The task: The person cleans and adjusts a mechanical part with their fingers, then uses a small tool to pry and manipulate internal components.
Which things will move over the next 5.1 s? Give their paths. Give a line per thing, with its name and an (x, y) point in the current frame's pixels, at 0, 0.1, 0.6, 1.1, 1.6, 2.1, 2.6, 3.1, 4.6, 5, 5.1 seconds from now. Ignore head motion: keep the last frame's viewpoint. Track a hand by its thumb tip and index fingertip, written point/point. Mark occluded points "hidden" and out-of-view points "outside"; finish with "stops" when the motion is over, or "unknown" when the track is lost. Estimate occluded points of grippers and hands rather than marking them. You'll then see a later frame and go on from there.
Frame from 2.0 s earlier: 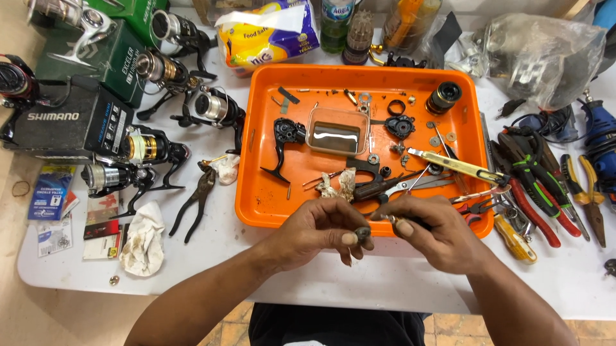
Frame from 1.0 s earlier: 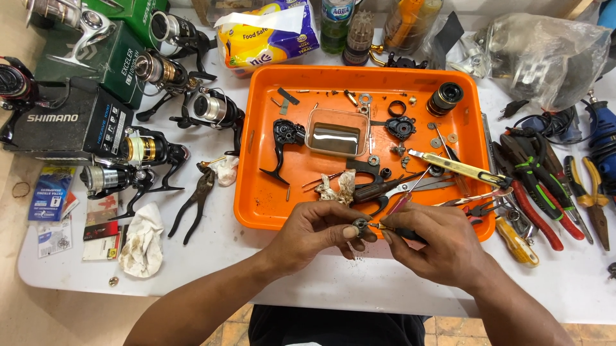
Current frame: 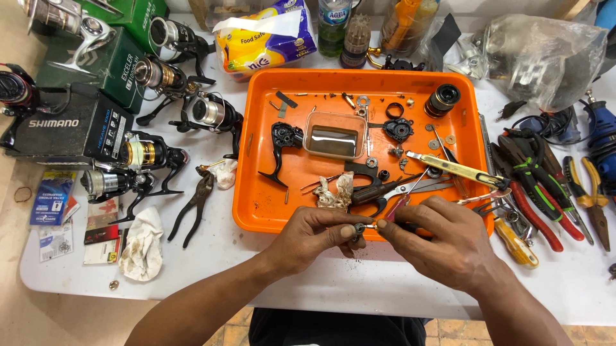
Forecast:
small black-handled screwdriver with gold collar: (404, 227) (403, 226) (395, 236) (393, 229) (395, 237) (393, 238) (395, 240) (398, 243) (401, 250) (401, 247) (400, 245)
left hand: (352, 232)/(370, 220) (351, 229)/(369, 220) (353, 236)/(359, 227) (346, 227)/(360, 219) (349, 232)/(359, 220) (351, 236)/(359, 228) (352, 241)/(355, 239) (350, 236)/(364, 237) (357, 250)/(354, 240) (355, 246)/(353, 236) (355, 244)/(357, 234)
right hand: (386, 228)/(384, 228) (384, 227)/(382, 227) (371, 230)/(380, 233) (370, 233)/(375, 225) (374, 235)/(380, 227) (366, 239)/(378, 235) (372, 245)/(378, 239) (382, 245)/(383, 241) (375, 248)/(383, 244) (377, 244)/(382, 238) (375, 241)/(388, 243)

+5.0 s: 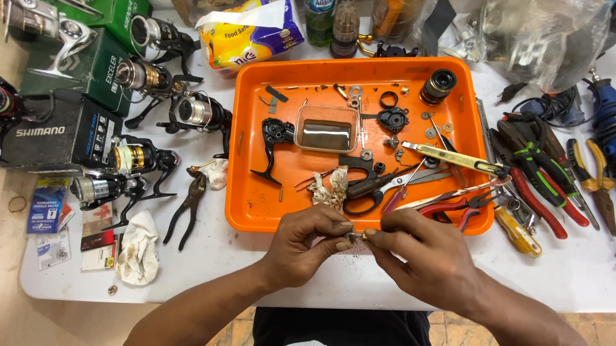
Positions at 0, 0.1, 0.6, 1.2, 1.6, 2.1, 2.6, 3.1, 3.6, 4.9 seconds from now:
small black-handled screwdriver with gold collar: (394, 245) (392, 243) (393, 246) (390, 236) (383, 238) (385, 235) (389, 241) stops
left hand: (348, 244)/(345, 234) (348, 243)/(349, 232) (347, 244)/(345, 236) (342, 233)/(345, 224) (344, 235)/(347, 230) (340, 227)/(341, 224) (347, 239)/(348, 238) (350, 244)/(347, 232) stops
right hand: (369, 242)/(374, 236) (366, 240)/(380, 242) (366, 246)/(374, 241) (363, 233)/(371, 227) (362, 233)/(363, 228) (362, 229)/(369, 222) (371, 236)/(374, 238) (366, 239)/(372, 230) (363, 243)/(376, 248) (361, 242)/(373, 249)

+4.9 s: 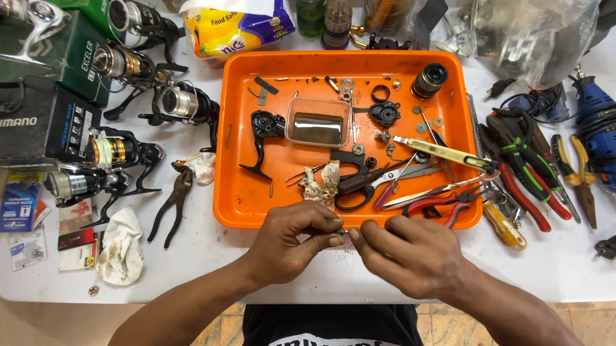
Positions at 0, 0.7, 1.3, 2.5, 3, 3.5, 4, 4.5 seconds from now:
small dark metal reel part: (342, 234) (338, 230) (341, 223) (341, 219) (344, 225) (344, 226) (342, 218) (345, 235)
small black-handled screwdriver with gold collar: (384, 235) (380, 232) (383, 231) (380, 227) (384, 232) (382, 238) (385, 225) (401, 226)
left hand: (341, 240)/(337, 232) (340, 237)/(335, 232) (332, 222)/(340, 212) (343, 229)/(337, 220) (341, 231)/(335, 224) (343, 231)/(338, 225) (340, 226)/(334, 218) (355, 249)/(352, 234)
right hand: (352, 236)/(365, 244) (350, 235)/(368, 245) (359, 226)/(365, 222) (354, 229)/(359, 223) (353, 232)/(356, 228) (357, 232)/(362, 230) (356, 227)/(359, 225) (391, 230)/(371, 215)

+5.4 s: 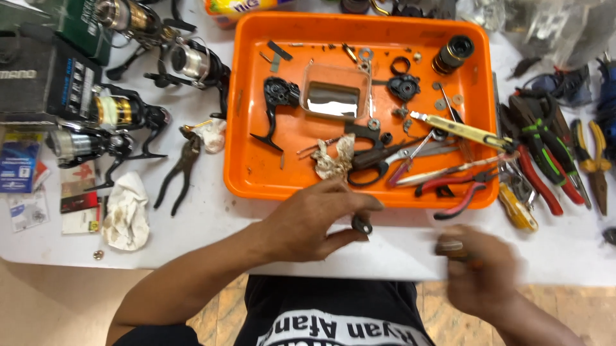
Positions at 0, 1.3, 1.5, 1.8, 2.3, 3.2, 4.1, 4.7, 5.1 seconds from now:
small dark metal reel part: (362, 225) (356, 203) (357, 196) (363, 202) (364, 203) (362, 205) (349, 198) stops
small black-handled screwdriver with gold collar: (460, 250) (388, 203) (395, 193) (401, 202) (404, 205) (399, 203) (396, 198) (393, 212) (394, 214)
left hand: (367, 238)/(379, 207) (353, 216)/(349, 194) (355, 214)/(351, 185) (360, 218)/(363, 210) (354, 211)/(367, 214) (356, 218)/(365, 221) (342, 203)/(355, 196) (345, 209)/(356, 188) (349, 208)/(355, 185)
right hand: (451, 256)/(442, 240) (361, 211)/(355, 187) (368, 199)/(363, 183) (372, 205)/(366, 188) (372, 208)/(362, 189) (371, 207)/(356, 191) (381, 203)/(379, 185) (375, 210)/(372, 195) (373, 210)/(373, 195)

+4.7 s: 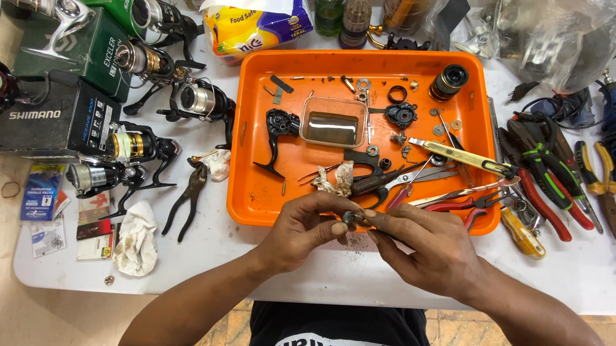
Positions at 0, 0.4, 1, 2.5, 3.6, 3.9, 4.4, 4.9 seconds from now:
small dark metal reel part: (349, 220) (352, 218) (351, 221) (351, 221) (348, 224) (348, 223) (349, 221) (347, 235)
left hand: (344, 229)/(355, 209) (349, 228)/(353, 205) (350, 229)/(356, 208) (347, 230)/(351, 214) (344, 236)/(348, 220) (345, 232)/(351, 212) (347, 231)/(351, 212) (343, 242)/(350, 237)
right hand: (373, 230)/(369, 215) (371, 230)/(371, 215) (375, 225)/(368, 220) (372, 237)/(373, 225) (367, 236)/(377, 232) (370, 239)/(379, 228) (370, 236)/(379, 232) (368, 245)/(380, 237)

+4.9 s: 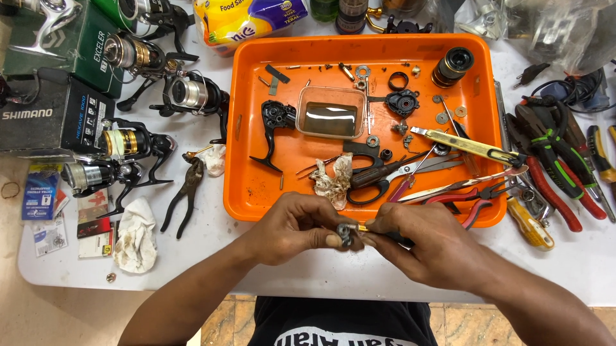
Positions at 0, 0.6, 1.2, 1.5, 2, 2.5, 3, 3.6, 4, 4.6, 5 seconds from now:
small dark metal reel part: (346, 234) (346, 216) (344, 222) (344, 224) (345, 219) (344, 232) (346, 232) (349, 225) (348, 222) stops
left hand: (340, 241)/(349, 235) (340, 222)/(349, 205) (336, 225)/(346, 215) (337, 227)/(348, 215) (338, 225)/(340, 211) (338, 234)/(346, 230) (339, 233)/(353, 228) (345, 228)/(351, 215) (345, 228)/(350, 212) (346, 228)/(351, 214) (347, 223)/(354, 211)
right hand: (367, 243)/(380, 235) (374, 230)/(382, 221) (368, 234)/(376, 228) (370, 235)/(378, 223) (369, 233)/(379, 225) (369, 241)/(376, 233) (384, 237)/(390, 233) (376, 229)/(388, 232) (374, 231)/(387, 230) (370, 227)/(385, 236) (376, 226)/(375, 229)

